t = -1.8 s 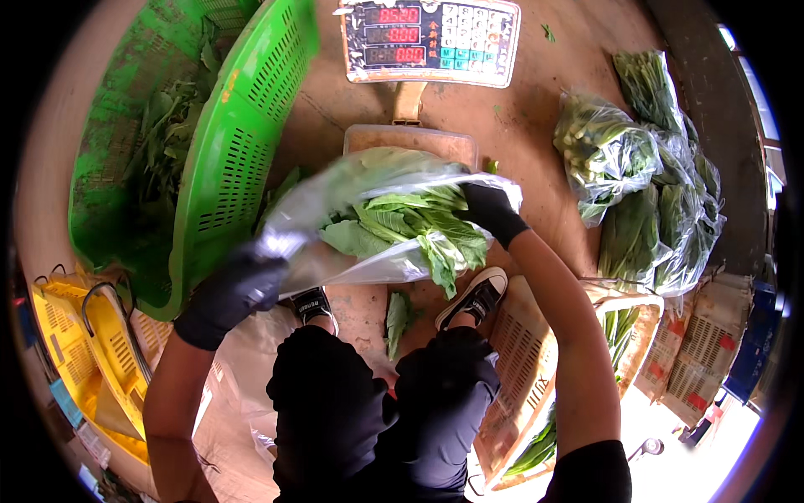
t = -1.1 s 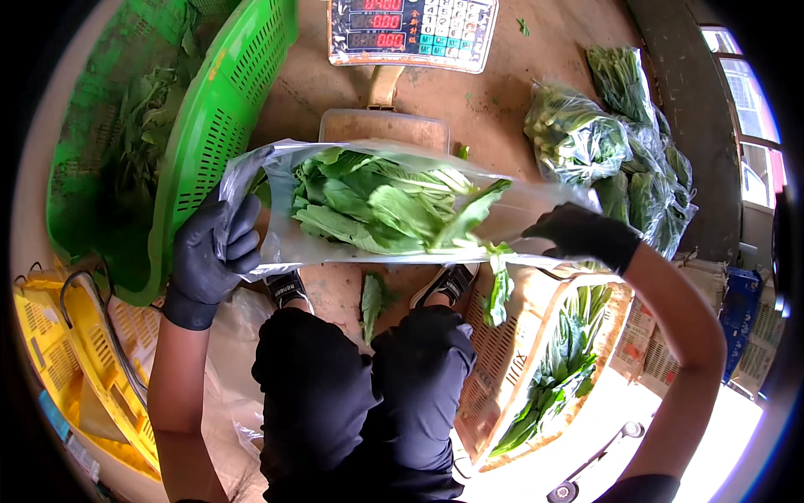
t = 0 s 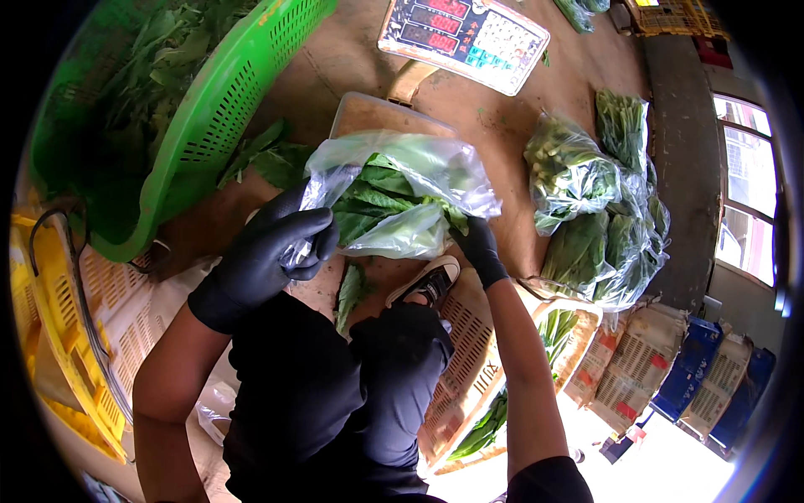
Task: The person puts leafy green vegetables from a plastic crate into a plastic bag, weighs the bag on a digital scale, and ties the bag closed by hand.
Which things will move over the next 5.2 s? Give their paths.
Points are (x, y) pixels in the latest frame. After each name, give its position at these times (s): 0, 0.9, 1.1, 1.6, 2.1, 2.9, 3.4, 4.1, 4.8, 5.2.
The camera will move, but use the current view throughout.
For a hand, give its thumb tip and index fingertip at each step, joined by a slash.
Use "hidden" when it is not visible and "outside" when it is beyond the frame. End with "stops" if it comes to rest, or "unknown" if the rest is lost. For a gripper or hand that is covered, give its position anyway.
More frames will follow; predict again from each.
bunch of leafy greens: hidden hidden hidden hidden outside outside outside outside (518, 455) (510, 461)
left hand: (317, 213)/(341, 196) (268, 153)/(314, 138) (276, 173)/(323, 147) (362, 395)/(381, 310) outside outside outside outside/(471, 498) outside outside/(570, 502)
right hand: (450, 230)/(462, 220) (500, 195)/(500, 188) (517, 250)/(509, 210) (534, 352)/(543, 325) (447, 438)/(463, 427) (455, 445)/(461, 441) (444, 451)/(450, 444) (474, 471)/(472, 464) outside outside

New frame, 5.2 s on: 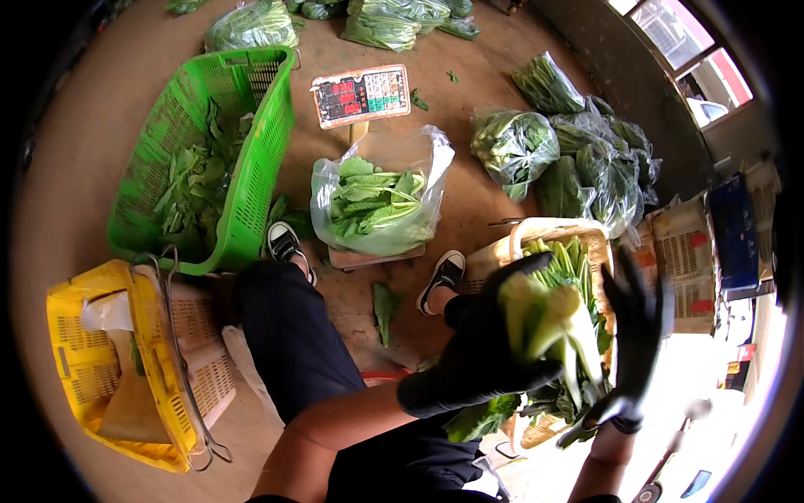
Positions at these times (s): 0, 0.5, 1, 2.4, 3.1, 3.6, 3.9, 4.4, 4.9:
clear plastic bag of greens: (377, 199) (377, 199) (393, 192) (373, 205) (394, 204) (388, 201) (388, 201) (388, 201) (383, 210)
bunch of leafy greens: (540, 340) (380, 246) (392, 206) hidden hidden hidden hidden hidden hidden
leafy green stalk: hidden hidden hidden hidden (548, 384) (548, 384) (542, 394) (567, 297) (333, 211)
left hand: (558, 368)/(533, 259) (345, 172)/(315, 158) (329, 232)/(345, 216) (401, 202)/(407, 189) (385, 229)/(400, 217) (390, 285)/(397, 277) (395, 289)/(403, 278) (554, 365)/(584, 336) (312, 238)/(307, 220)
right hand: (602, 419)/(646, 273) (400, 200)/(384, 201) (415, 193)/(413, 200) (450, 191)/(446, 188) (539, 241)/(546, 222) (513, 425)/(517, 427) (507, 429)/(516, 429) (566, 401)/(588, 370) (407, 158)/(428, 132)

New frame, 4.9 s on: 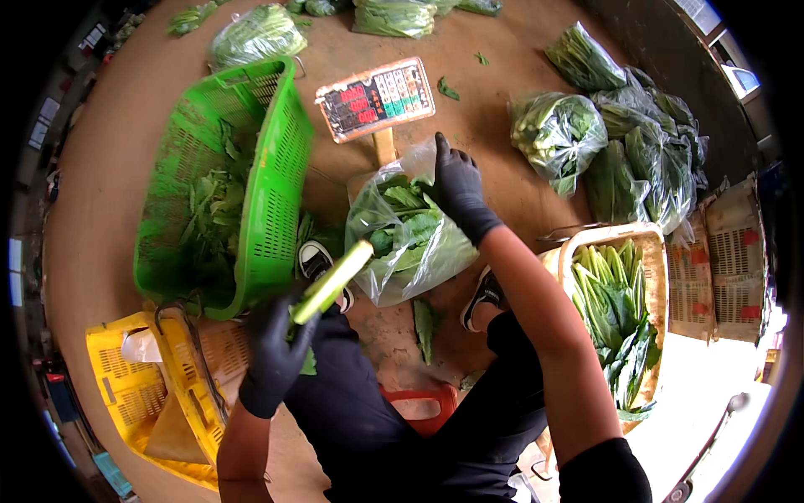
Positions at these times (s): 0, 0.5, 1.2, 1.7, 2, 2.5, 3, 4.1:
clear plastic bag of greens: (408, 229) (417, 219) (411, 223) (406, 228) (395, 203) (386, 236) (380, 230) (375, 236)
leafy green stalk: (324, 292) (432, 210) hidden hidden hidden hidden hidden hidden
left hand: (311, 312)/(302, 292) (474, 236)/(467, 233) (358, 234)/(362, 216) (403, 227)/(410, 225) (399, 238)/(410, 229) (318, 227)/(319, 233) (354, 147)/(366, 148) (354, 158)/(361, 168)
right hand: (424, 178)/(445, 143) (519, 193)/(504, 182) (490, 201)/(485, 194) (445, 257)/(435, 259) (407, 226)/(385, 219) (431, 239)/(422, 228) (395, 300)/(391, 292) (404, 272)/(408, 266)

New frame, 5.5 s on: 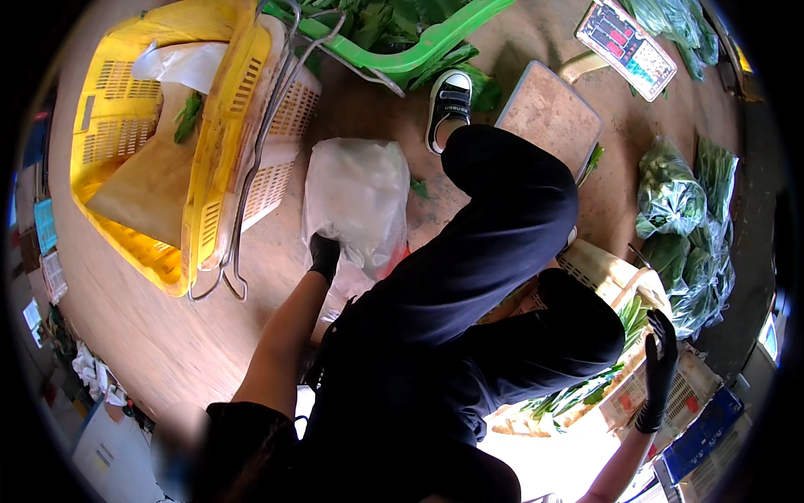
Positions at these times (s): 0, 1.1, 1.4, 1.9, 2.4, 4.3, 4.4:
clear plastic bag: (356, 207) (384, 255) (629, 253) (650, 330) (621, 356) (558, 75) (564, 103)
large bunch of leafy greens: hidden hidden hidden hidden hidden (586, 378) (577, 393)
left hand: (335, 230)/(336, 232) (403, 343)/(408, 337) (387, 264)/(389, 250) (651, 240)/(644, 235) (609, 314)/(596, 314) (548, 32)/(542, 16) (566, 60)/(559, 44)
right hand: (648, 339)/(655, 315) (446, 320)/(441, 302) (725, 306)/(717, 265) (661, 381)/(670, 360) (666, 398)/(675, 386) (562, 404)/(573, 406) (552, 413)/(568, 422)

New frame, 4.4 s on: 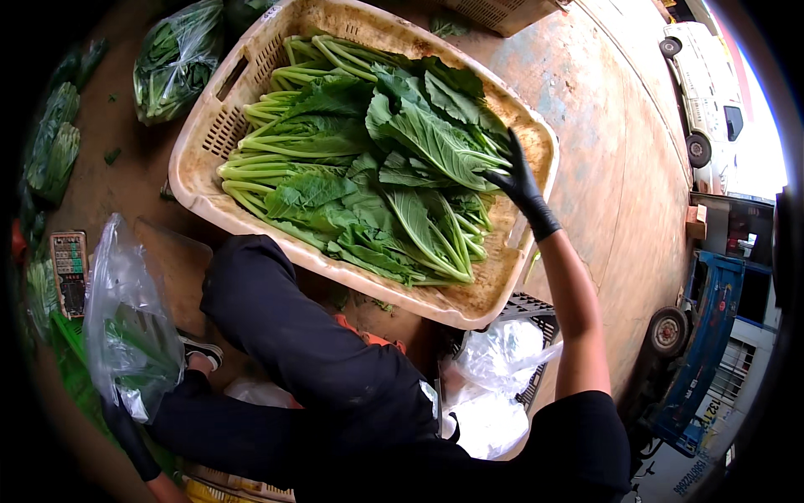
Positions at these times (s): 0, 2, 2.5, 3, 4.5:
clear plastic bag: (129, 321) hidden (127, 375) (84, 388) (144, 298)
large bunch of leafy greens: (440, 132) (455, 124) (454, 270) hidden (151, 295)
right hand: (478, 176)/(503, 130) (541, 180)/(525, 135) (514, 326)/(491, 304) (137, 442)/(64, 382) (182, 300)/(172, 307)

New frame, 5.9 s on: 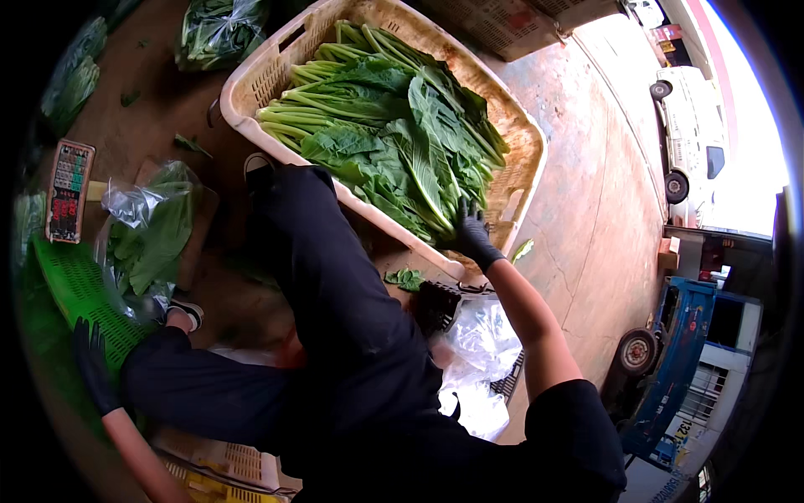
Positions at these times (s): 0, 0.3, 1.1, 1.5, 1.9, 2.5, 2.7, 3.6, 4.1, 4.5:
bunch of leafy greens: (425, 182) (433, 189) (419, 189) (444, 188) (512, 151) (320, 147) (326, 137) (280, 130) (261, 131) (421, 78)
left hand: (77, 335)/(79, 317) (72, 332)/(74, 313) (100, 348)/(99, 331) (105, 341)/(103, 327) (119, 317)/(112, 303) (109, 358)/(106, 343) (106, 353)/(102, 338) (105, 357)/(104, 344) (100, 339)/(99, 325) (134, 311)/(122, 314)
right hand: (445, 251)/(472, 202) (441, 250)/(465, 201) (458, 243)/(471, 201) (532, 204)/(538, 186) (595, 108)/(592, 98) (276, 121)/(273, 111) (287, 119)/(283, 111) (299, 116)/(292, 84) (388, 106)/(377, 63) (578, 15)/outside

